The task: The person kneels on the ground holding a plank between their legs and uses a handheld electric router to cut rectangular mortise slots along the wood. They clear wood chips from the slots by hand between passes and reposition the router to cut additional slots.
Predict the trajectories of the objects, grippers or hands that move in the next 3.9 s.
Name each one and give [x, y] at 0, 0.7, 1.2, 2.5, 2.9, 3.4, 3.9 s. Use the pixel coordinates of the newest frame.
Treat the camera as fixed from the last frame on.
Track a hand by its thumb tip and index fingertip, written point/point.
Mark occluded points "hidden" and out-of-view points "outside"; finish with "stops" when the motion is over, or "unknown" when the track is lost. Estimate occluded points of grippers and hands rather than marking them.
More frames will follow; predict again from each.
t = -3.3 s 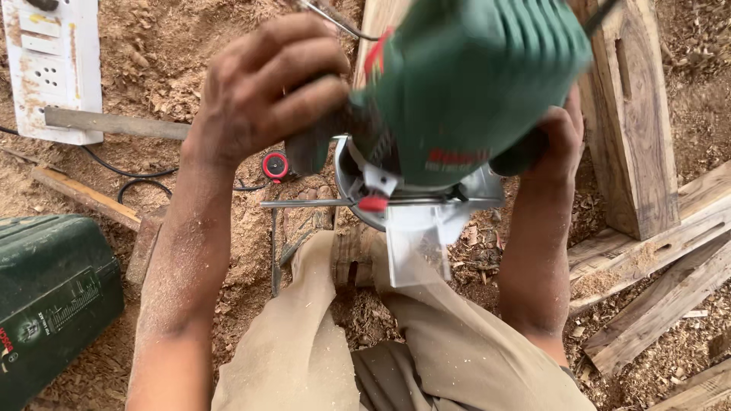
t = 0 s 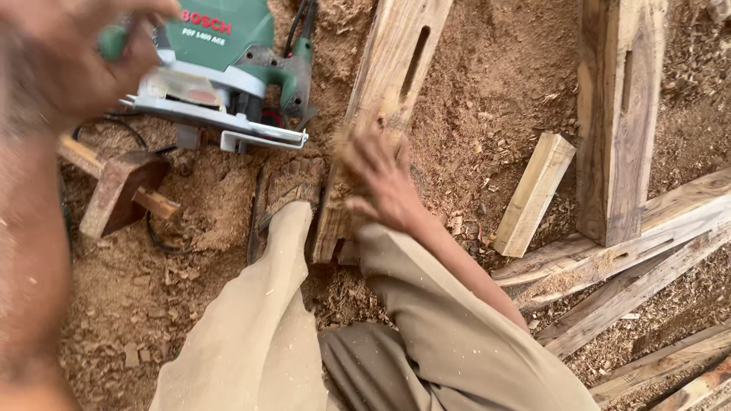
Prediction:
left hand: [146, 6]/[160, 2] [182, 65]/[193, 64] [166, 82]/[162, 69] [165, 91]/[162, 80] [169, 94]/[170, 85] [155, 96]/[152, 82] [137, 108]/[129, 96]
right hand: [351, 207]/[352, 154] [362, 165]/[383, 139] [368, 142]/[376, 131] [360, 159]/[374, 141] [357, 169]/[384, 139] [362, 145]/[379, 140] [356, 169]/[384, 139]

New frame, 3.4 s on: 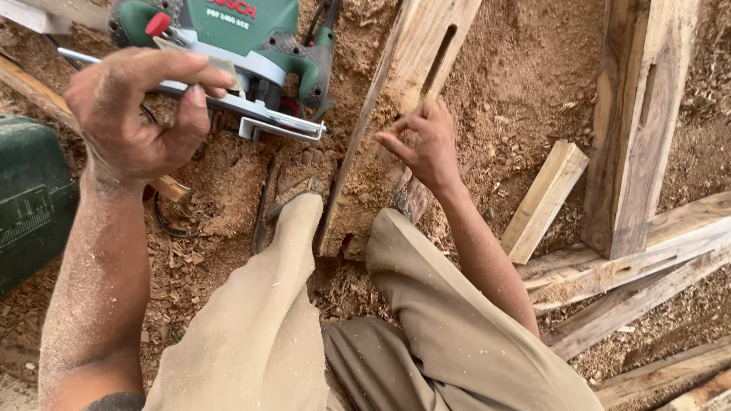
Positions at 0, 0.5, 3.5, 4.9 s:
green Bosch plunge router: [228, 40] [228, 40] [267, 72] [438, 101]
left hand: [190, 79]/[190, 64] [171, 89]/[167, 77] [159, 2]/outside unknown
right hand: [379, 141]/[396, 137] [371, 165]/[400, 136] [361, 89]/[402, 50] [526, 70]/[523, 61]

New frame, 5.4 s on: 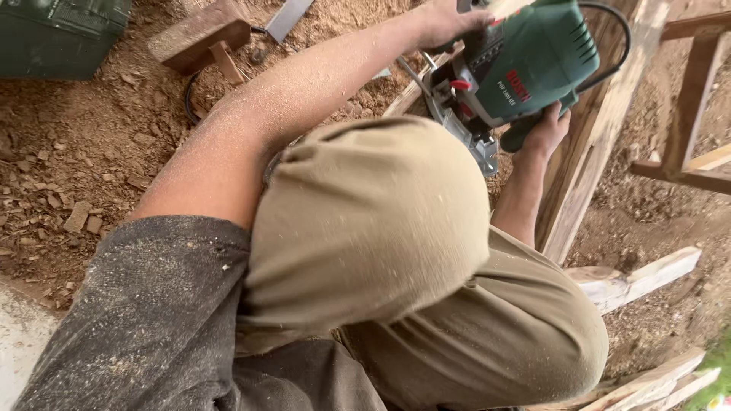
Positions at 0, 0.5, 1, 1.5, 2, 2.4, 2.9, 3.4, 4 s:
green Bosch plunge router: [508, 82] [496, 89] [477, 98] [459, 101] [458, 98] [456, 104] [452, 108] [458, 109] [449, 118]
left hand: [505, 12]/[487, 17] [490, 31]/[475, 1] [462, 38]/[453, 5] [439, 47]/[429, 29] [432, 43]/[419, 31] [427, 50]/[422, 26] [429, 54]/[425, 31] [433, 56]/[431, 30] [424, 71]/[421, 50]
right hand: [563, 88]/[555, 84] [558, 102]/[558, 97] [537, 111]/[541, 106] [522, 119]/[527, 114] [518, 119]/[514, 115] [515, 124]/[516, 118] [511, 128]/[516, 121] [512, 130]/[512, 124] [501, 147]/[515, 142]

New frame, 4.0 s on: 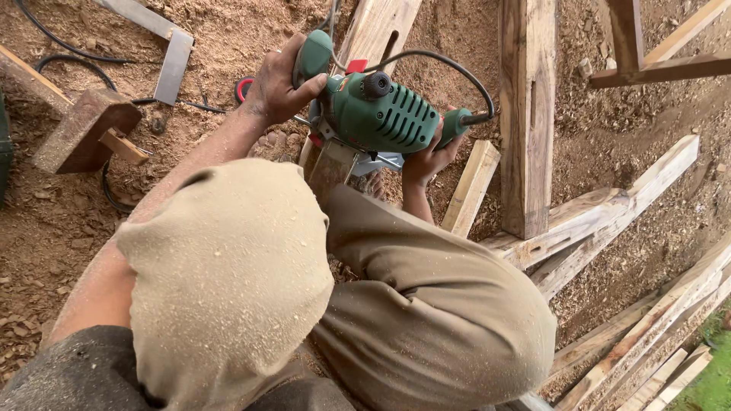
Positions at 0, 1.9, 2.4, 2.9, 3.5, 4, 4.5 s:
green Bosch plunge router: [375, 114] [394, 77] [396, 77] [380, 91] [372, 110] [377, 89] [377, 85]
left hand: [324, 79]/[315, 56] [348, 19]/[335, 13] unknown
right hand: [441, 123]/[456, 111] [460, 72]/[473, 60] [462, 72]/[470, 61] [451, 95]/[467, 80] [444, 117]/[463, 104] [446, 108]/[466, 93] [447, 111]/[441, 94]

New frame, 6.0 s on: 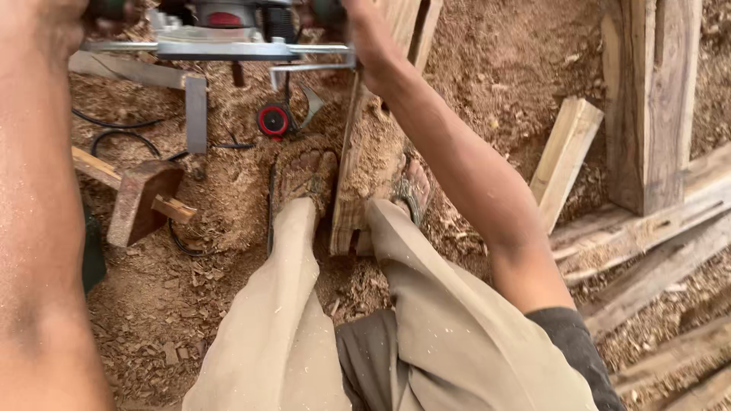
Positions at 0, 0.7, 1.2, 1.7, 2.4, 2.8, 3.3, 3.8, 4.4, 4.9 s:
green Bosch plunge router: [217, 23] [203, 42] stops
thick wooden beam with mortise slots: [375, 126] [375, 126] [375, 126] [375, 126] [375, 126] [375, 126] [381, 106] [384, 113] [385, 118] [391, 114]
left hand: [124, 10]/[98, 15] [86, 34]/[70, 30] unknown
right hand: outside/[316, 5] [403, 165]/[398, 152] [370, 142]/[388, 119] [429, 88]/[436, 82] [369, 136]/[388, 109] [360, 142]/[385, 118] [333, 139]/[410, 84] [361, 140]/[428, 79] [362, 147]/[430, 80] [355, 146]/[433, 76]

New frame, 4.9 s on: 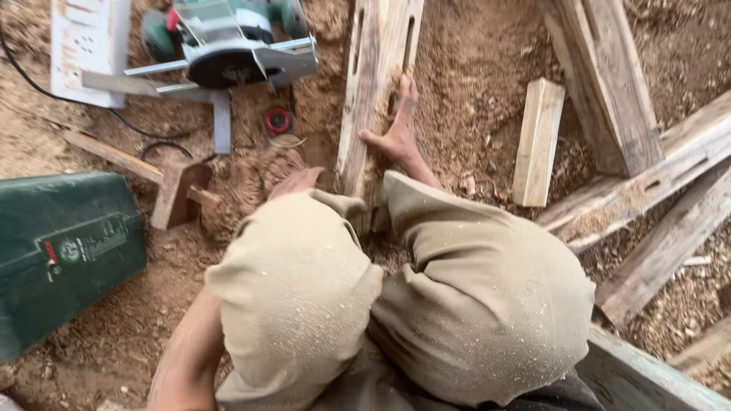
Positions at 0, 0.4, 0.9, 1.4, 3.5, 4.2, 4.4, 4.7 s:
thick wooden beam with mortise slots: [377, 91] [376, 101] [377, 89] [361, 75] outside outside outside outside
left hand: [333, 245]/[322, 224] [309, 229]/[316, 219] [359, 208]/[329, 174] [336, 209]/[296, 156] unknown
right hand: [354, 133]/[411, 70] [356, 137]/[412, 80] [354, 137]/[409, 79] [359, 107]/[410, 61] outside outside [484, 95]/[561, 50] [502, 104]/[564, 53]

